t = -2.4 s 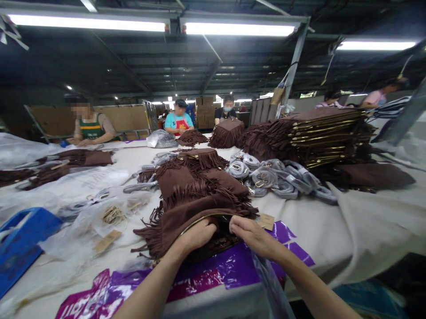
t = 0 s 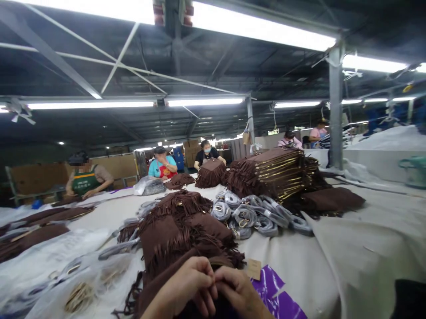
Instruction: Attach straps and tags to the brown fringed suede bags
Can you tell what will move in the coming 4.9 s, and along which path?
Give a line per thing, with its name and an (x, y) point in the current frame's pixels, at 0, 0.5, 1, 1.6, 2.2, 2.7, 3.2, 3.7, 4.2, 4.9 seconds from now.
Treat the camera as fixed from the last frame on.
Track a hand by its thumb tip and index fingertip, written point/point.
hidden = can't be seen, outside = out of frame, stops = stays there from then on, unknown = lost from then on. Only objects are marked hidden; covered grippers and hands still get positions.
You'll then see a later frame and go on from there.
brown fringed suede bag: (183, 275) (184, 286) (185, 297) (186, 308) (165, 310) (164, 317) outside outside stops
coiled strap in plastic wrap: (221, 211) (220, 203) (175, 248) (159, 281) (178, 283) (178, 285) (174, 288) (176, 286) stops
left hand: (215, 288)/(214, 284) (231, 217)/(228, 205) (168, 242)/(173, 239) (192, 264)/(196, 267) (206, 267)/(213, 266) (214, 258)/(217, 264) (218, 271)/(222, 280) (222, 288)/(226, 302) (224, 291)/(228, 307) (226, 294)/(230, 311)

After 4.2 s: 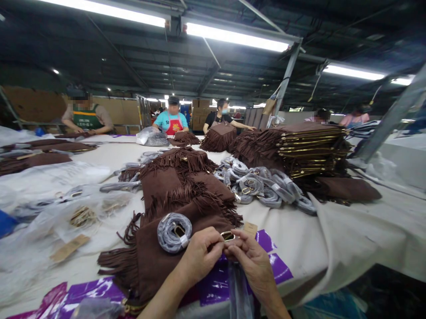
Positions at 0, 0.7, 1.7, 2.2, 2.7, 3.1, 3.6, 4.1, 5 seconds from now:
brown fringed suede bag: (166, 257) (166, 259) (168, 258) (162, 247) (174, 245) (181, 243) (182, 240) (178, 255) (166, 263)
coiled strap in plastic wrap: (175, 232) (175, 232) (175, 232) (174, 230) (204, 235) (177, 285) hidden hidden hidden
left hand: (220, 243)/(223, 256) (222, 246)/(224, 260) (220, 251)/(219, 262) (191, 277)/(192, 265) (174, 231)/(173, 241) (163, 224)/(160, 237) (166, 274)/(174, 274) outside/(105, 316) outside
right hand: (231, 245)/(229, 237) (232, 245)/(227, 244) (228, 249)/(222, 256) (198, 224)/(198, 228) (212, 244)/(213, 239) (201, 293)/(197, 300) (189, 265)/(178, 258) (237, 286)/(218, 278) outside

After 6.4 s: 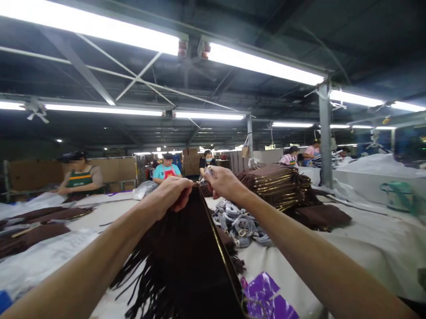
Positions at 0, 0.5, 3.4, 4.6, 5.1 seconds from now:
brown fringed suede bag: hidden hidden (200, 303) (203, 282) hidden
left hand: (191, 183)/(186, 194) (174, 194)/(169, 202) (182, 316)/(192, 303) outside outside
right hand: (204, 172)/(207, 180) (200, 216)/(196, 219) (247, 291)/(247, 290) unknown

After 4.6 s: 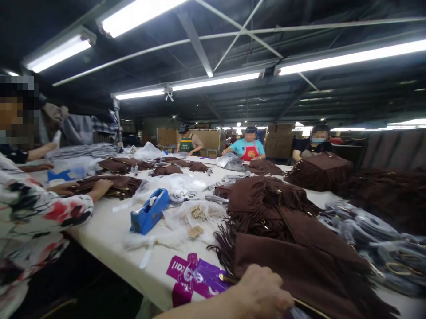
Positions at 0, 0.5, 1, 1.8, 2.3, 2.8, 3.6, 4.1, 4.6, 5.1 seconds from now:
brown fringed suede bag: (293, 270) hidden hidden (280, 271) (280, 271) (280, 271) (257, 270) (262, 275) (270, 299) (261, 291)
kraft paper hang tag: (195, 232) (195, 232) (212, 225) (248, 211) hidden hidden hidden hidden hidden hidden
left hand: (287, 317)/(285, 313) (189, 236)/(193, 230) (191, 240)/(195, 223) (225, 237)/(228, 226) outside outside outside outside outside outside

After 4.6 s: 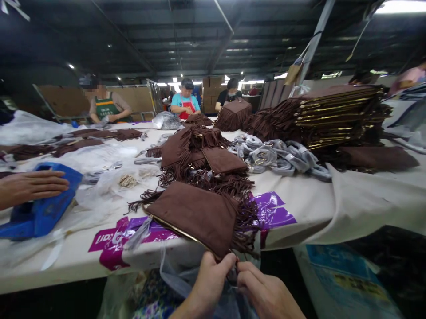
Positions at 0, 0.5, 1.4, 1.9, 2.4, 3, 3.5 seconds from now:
brown fringed suede bag: (196, 215) (190, 214) (183, 216) (186, 218) stops
left hand: (239, 254)/(236, 257) (227, 257)/(232, 271) (202, 268)/(208, 276) (198, 273)/(205, 277) (204, 280)/(209, 272) (207, 278)/(208, 276) (212, 273)/(211, 282)
right hand: (243, 282)/(239, 291) (212, 229)/(210, 236) (204, 246)/(204, 254) (215, 262)/(214, 265) (213, 262)/(215, 275) (206, 257)/(209, 270) (203, 257)/(205, 271)

